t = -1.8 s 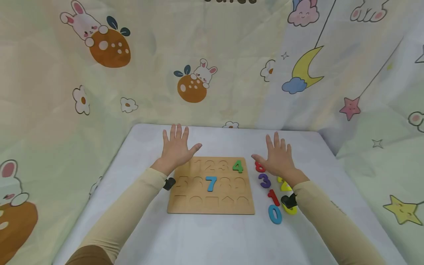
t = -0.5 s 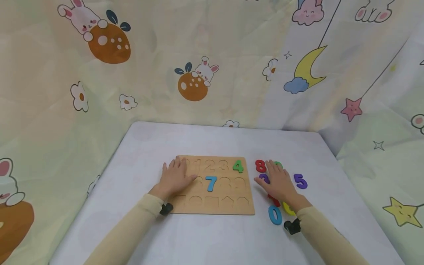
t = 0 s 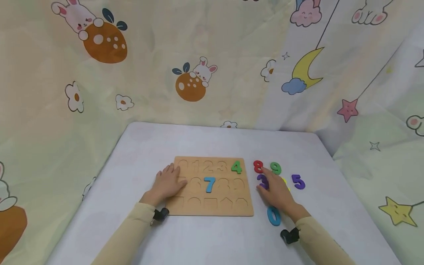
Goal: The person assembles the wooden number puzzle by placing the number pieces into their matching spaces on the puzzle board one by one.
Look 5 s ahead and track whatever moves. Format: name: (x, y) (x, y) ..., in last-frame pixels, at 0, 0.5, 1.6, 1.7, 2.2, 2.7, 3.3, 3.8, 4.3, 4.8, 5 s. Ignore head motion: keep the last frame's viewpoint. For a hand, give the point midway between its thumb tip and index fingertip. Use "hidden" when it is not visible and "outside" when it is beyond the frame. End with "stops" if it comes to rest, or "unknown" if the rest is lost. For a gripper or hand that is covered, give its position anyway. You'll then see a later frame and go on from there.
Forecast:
purple number 3 piece: (262, 181) (263, 181) (253, 175) (250, 174) (237, 168) (233, 167) (226, 166) stops
right hand: (261, 179) (264, 182) (254, 175) (250, 175) (239, 167) (233, 166) (227, 165) (226, 166) (225, 167) (227, 166) (231, 165)

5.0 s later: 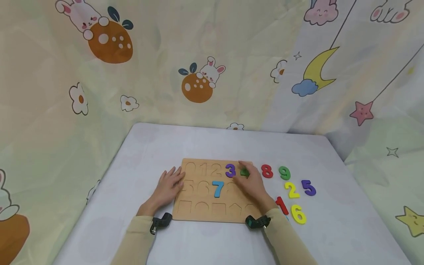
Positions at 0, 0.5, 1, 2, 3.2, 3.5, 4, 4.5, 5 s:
red number 8 piece: (266, 171) (266, 171) (266, 171) (267, 172) (260, 174) (255, 176) (252, 179) (249, 180) (241, 183)
right hand: (239, 169) (253, 168) (265, 168) (270, 170) (262, 172) (257, 175) (255, 178) (251, 180) (242, 181)

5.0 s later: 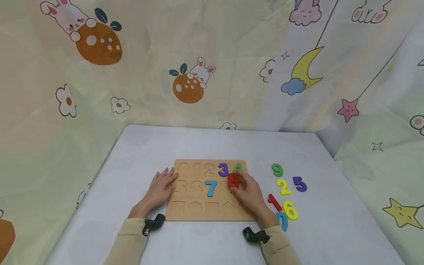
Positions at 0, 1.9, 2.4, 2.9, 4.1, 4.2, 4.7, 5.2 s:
red number 8 piece: (233, 181) (225, 188) stops
right hand: (235, 180) (227, 187) (229, 184) (240, 179) (270, 173) (272, 172) (278, 169) (281, 168)

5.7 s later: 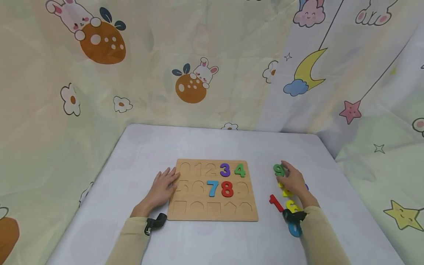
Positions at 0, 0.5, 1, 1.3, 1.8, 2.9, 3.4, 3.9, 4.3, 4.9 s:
green number 9 piece: (279, 171) (279, 171) (276, 171) (271, 171) (263, 175) (250, 182) (249, 185) (247, 186) (244, 189) (243, 189)
right hand: (282, 169) (282, 170) (278, 170) (273, 171) (265, 174) (251, 182) (251, 185) (248, 186) (246, 189) (245, 190)

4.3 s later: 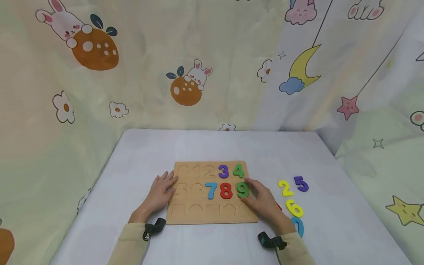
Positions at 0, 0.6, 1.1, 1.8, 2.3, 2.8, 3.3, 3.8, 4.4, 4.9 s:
right hand: (244, 190) (244, 191) (244, 191) (244, 190) (247, 186) (264, 181) (275, 179) (285, 182) (281, 185) (282, 186)

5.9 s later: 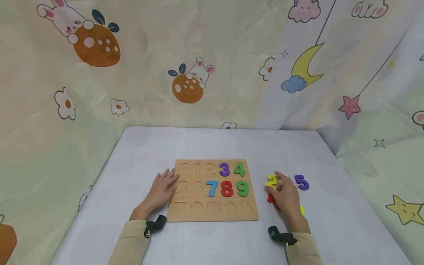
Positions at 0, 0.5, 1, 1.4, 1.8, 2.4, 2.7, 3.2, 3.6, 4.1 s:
yellow number 2 piece: (272, 181) (265, 179) (255, 180) (242, 181) (233, 182) (227, 180) (224, 178) (217, 175) (214, 173) (212, 170)
right hand: (273, 181) (268, 179) (256, 180) (242, 181) (234, 182) (228, 180) (224, 178) (218, 176) (216, 174) (213, 171)

